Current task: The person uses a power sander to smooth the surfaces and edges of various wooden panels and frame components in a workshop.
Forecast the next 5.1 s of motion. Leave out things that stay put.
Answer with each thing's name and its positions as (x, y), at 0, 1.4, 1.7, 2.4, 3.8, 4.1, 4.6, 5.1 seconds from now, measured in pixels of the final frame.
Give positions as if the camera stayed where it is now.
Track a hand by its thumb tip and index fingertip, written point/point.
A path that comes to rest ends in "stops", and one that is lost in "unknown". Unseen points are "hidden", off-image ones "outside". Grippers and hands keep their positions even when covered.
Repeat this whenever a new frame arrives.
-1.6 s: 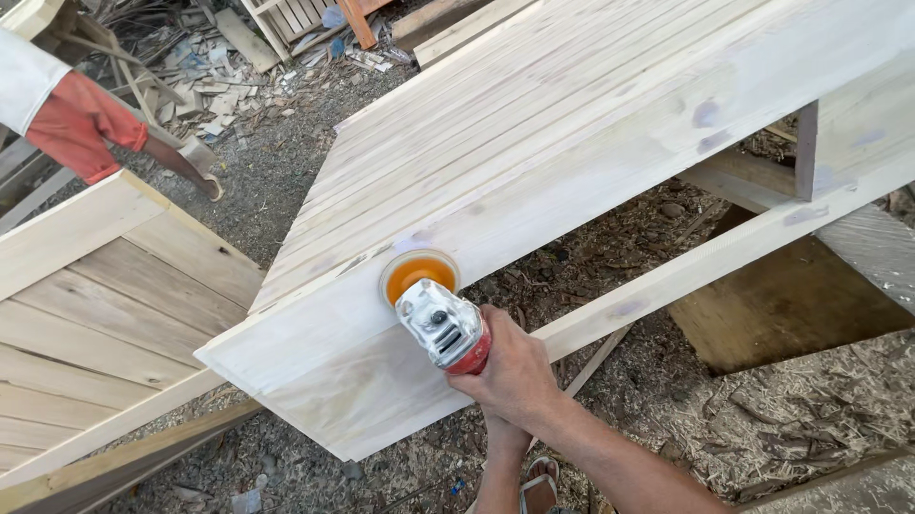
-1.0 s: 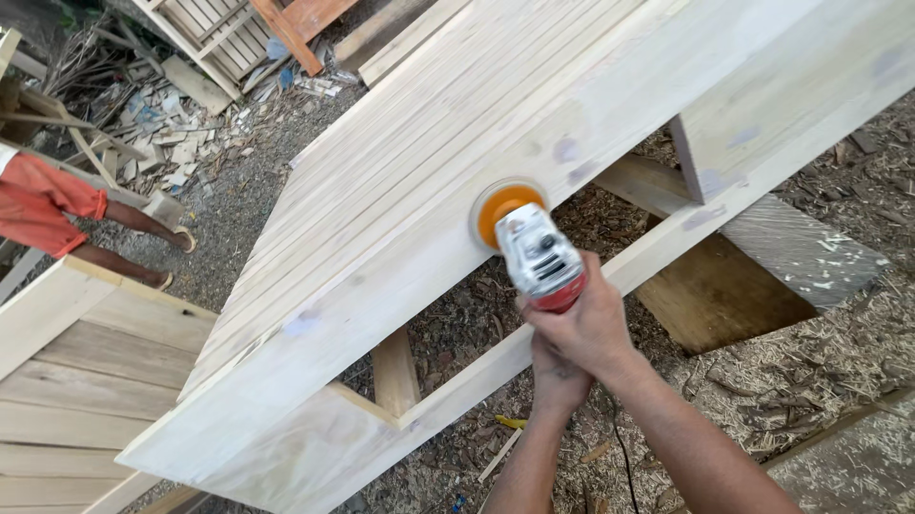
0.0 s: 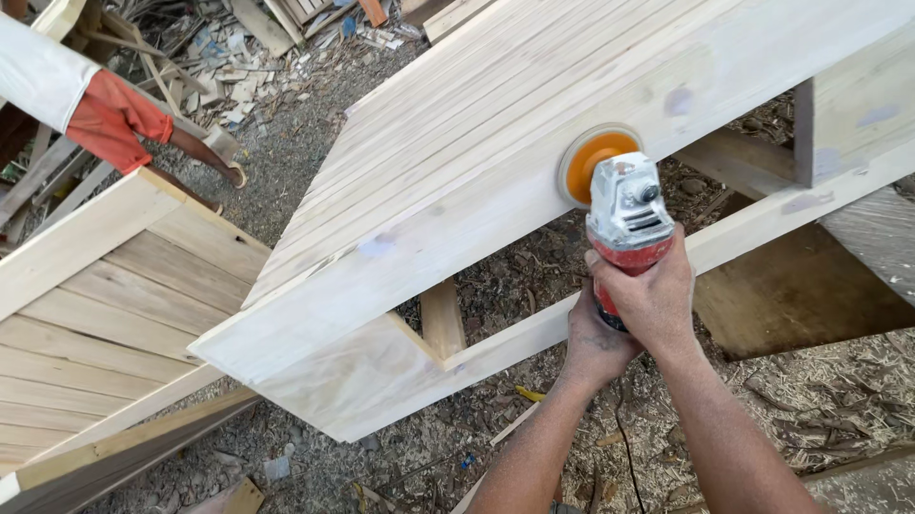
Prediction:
red and silver power sander with orange disc: (626, 217) (523, 275) (646, 190) (651, 195) (696, 343) outside outside (870, 134)
left hand: (666, 325)/(616, 266) (605, 339)/(566, 303) (710, 273)/(675, 235) (700, 292)/(657, 245) (751, 414)/(713, 367) outside outside (823, 256)/(764, 213)
right hand: (592, 257)/(635, 226) (514, 322)/(552, 275) (628, 234)/(667, 202) (625, 235)/(668, 205) (730, 420)/(771, 335) outside outside (848, 137)/(874, 122)

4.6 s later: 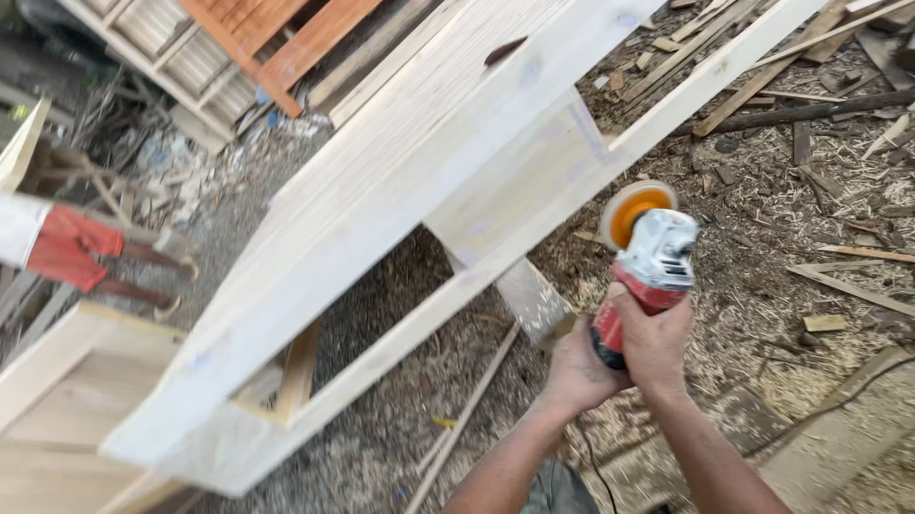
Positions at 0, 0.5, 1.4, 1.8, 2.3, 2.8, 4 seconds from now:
red and silver power sander with orange disc: (652, 264) (514, 174) (415, 239) (459, 220) (515, 183) (545, 153) (569, 194)
left hand: (639, 380)/(596, 329) (509, 264)/(484, 236) (424, 320)/(405, 291) (461, 295)/(445, 272) (513, 261)/(492, 237) (526, 234)/(507, 212) (539, 263)/(525, 240)
right hand: (614, 289)/(634, 263) (487, 183)/(509, 167) (383, 255)/(413, 238) (432, 233)/(458, 220) (494, 189)/(519, 185) (521, 158)/(540, 161) (549, 193)/(561, 194)

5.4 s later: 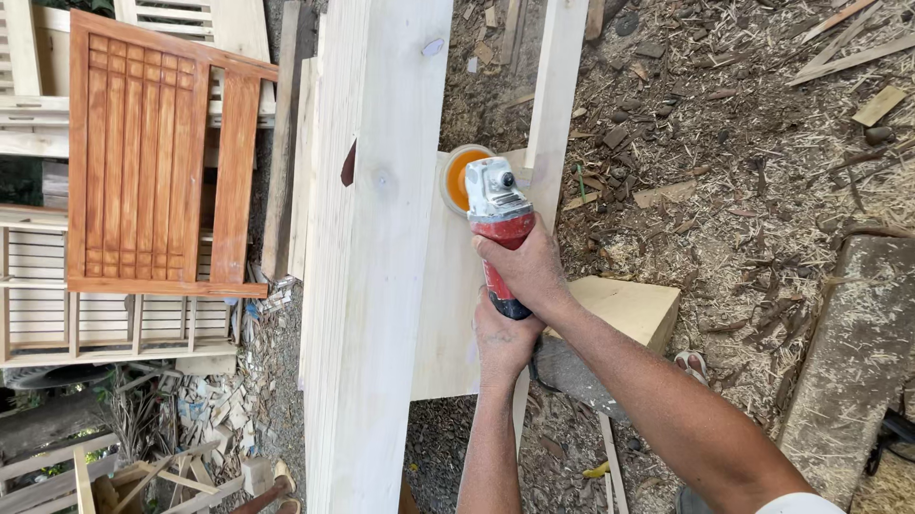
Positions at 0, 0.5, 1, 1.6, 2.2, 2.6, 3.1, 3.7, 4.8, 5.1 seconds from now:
red and silver power sander with orange disc: (499, 213) (512, 243) (479, 253) (516, 227) (501, 237) (547, 245) (550, 275) (500, 336) (488, 311) (484, 269)
left hand: (546, 308)/(513, 295) (554, 325)/(525, 310) (543, 329)/(507, 306) (557, 320)/(523, 302) (546, 327)/(513, 310) (578, 335)/(545, 316) (577, 369)/(546, 348) (544, 416)/(513, 390) (537, 386)/(507, 364) (536, 353)/(502, 336)
right hand: (478, 246)/(504, 223) (494, 269)/(515, 248) (468, 282)/(495, 245) (495, 253)/(516, 232) (482, 264)/(503, 244) (525, 263)/(536, 249) (528, 295)/(541, 282) (482, 362)/(506, 332) (470, 339)/(493, 306) (465, 297)/(486, 269)

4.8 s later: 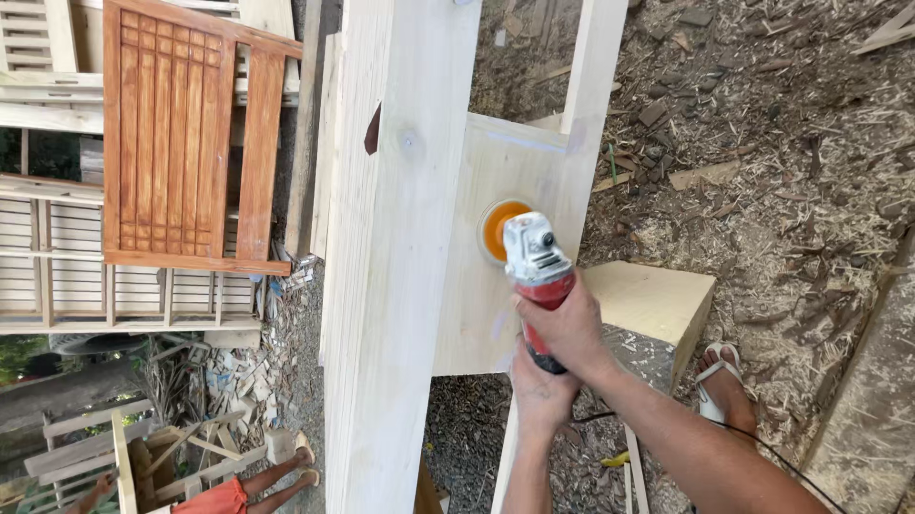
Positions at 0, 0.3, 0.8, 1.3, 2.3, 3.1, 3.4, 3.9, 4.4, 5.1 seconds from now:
red and silver power sander with orange disc: (538, 271) (538, 224) (500, 299) (486, 358) (487, 406) (559, 397) (561, 397) (552, 423) (561, 397) (521, 394)
left hand: (587, 352)/(553, 329) (589, 316)/(550, 299) (564, 374)/(522, 345) (558, 417)/(527, 392) (546, 468)/(514, 437) (596, 484)/(549, 441) (595, 482)/(555, 445) (592, 496)/(551, 455) (599, 486)/(561, 451) (574, 473)/(530, 439)
right hand: (517, 299)/(542, 267) (516, 252)/(539, 225) (483, 337)/(512, 296) (477, 408)/(500, 358) (474, 454)/(498, 407) (536, 437)/(560, 403) (539, 438)/(562, 401) (535, 458)/(559, 424) (543, 433)/(569, 404) (504, 433)/(531, 394)

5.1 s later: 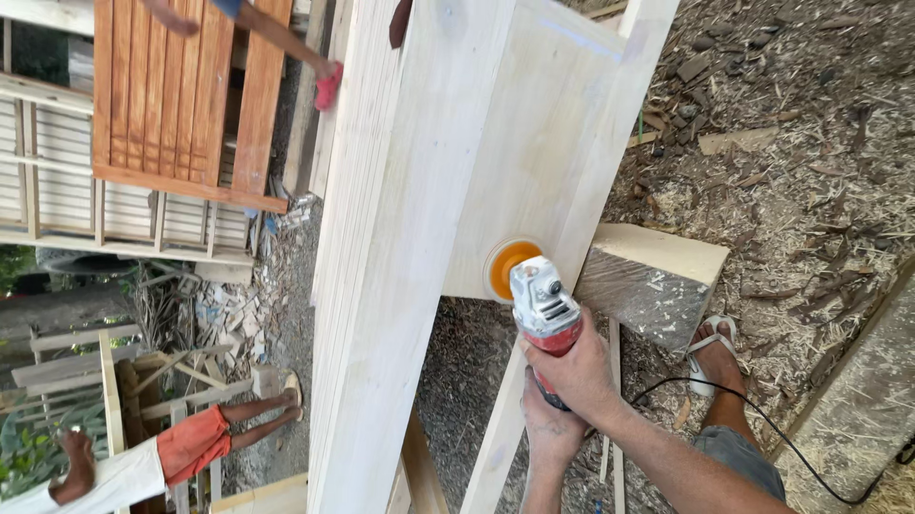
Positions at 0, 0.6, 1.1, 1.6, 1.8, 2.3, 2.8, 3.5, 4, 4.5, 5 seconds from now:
red and silver power sander with orange disc: (545, 308) (602, 235) (563, 260) (654, 141) (653, 133) (593, 275) (571, 370) (574, 351) (575, 359) (562, 436) (609, 429)
left hand: (597, 386)/(551, 356) (635, 332)/(594, 310) (622, 343)/(578, 312) (687, 248)/(638, 230) (685, 245)/(635, 227) (628, 369)/(584, 343) (608, 462)/(566, 427) (597, 437)/(561, 409) (602, 449)/(564, 420) (597, 509)/(561, 481) (670, 489)/(631, 455)
right hand: (526, 345)/(555, 310) (579, 261)/(598, 238) (543, 300)/(574, 271) (627, 168)/(642, 147) (627, 160)/(639, 144) (569, 300)/(585, 278) (550, 403)/(573, 372) (555, 374)/(568, 351) (554, 382)/(568, 360) (543, 470)/(564, 435) (598, 480)/(616, 436)

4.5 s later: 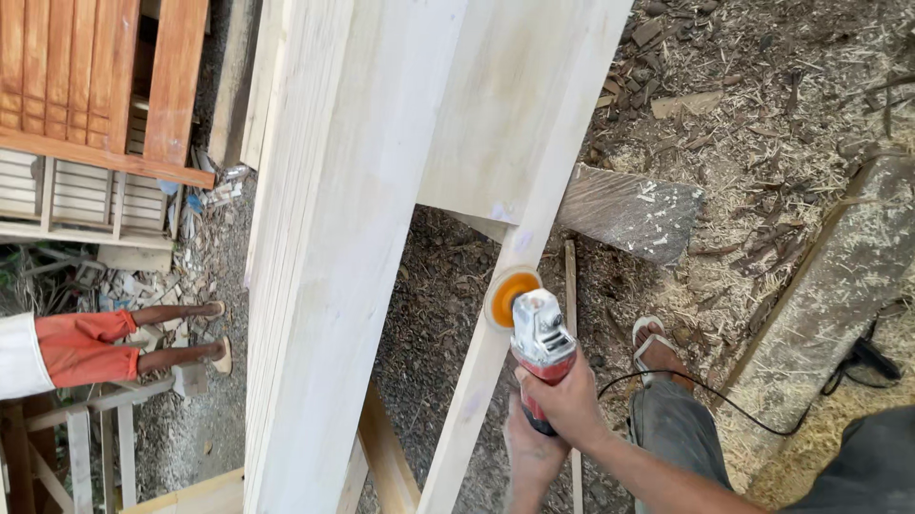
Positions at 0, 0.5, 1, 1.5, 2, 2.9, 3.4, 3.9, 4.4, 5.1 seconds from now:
red and silver power sander with orange disc: (540, 338) (592, 327) (588, 323) (581, 326) (578, 335) (571, 383) (530, 465) (607, 393) (613, 361) (577, 463)
left hand: (577, 412)/(536, 389) (651, 387)/(611, 357) (668, 367)/(630, 342) (667, 372)/(626, 350) (688, 364)/(632, 343) (674, 411)/(619, 388) (640, 460)/(611, 434) (712, 429)/(667, 400) (713, 407)/(669, 378) (678, 477)/(625, 455)
right hand: (522, 371)/(543, 336) (583, 374)/(602, 329) (598, 381)/(613, 326) (591, 383)/(605, 332) (600, 388)/(606, 324) (589, 442)/(595, 375) outside/(559, 452) (622, 451)/(636, 393) (625, 427)/(641, 367) outside/(599, 451)

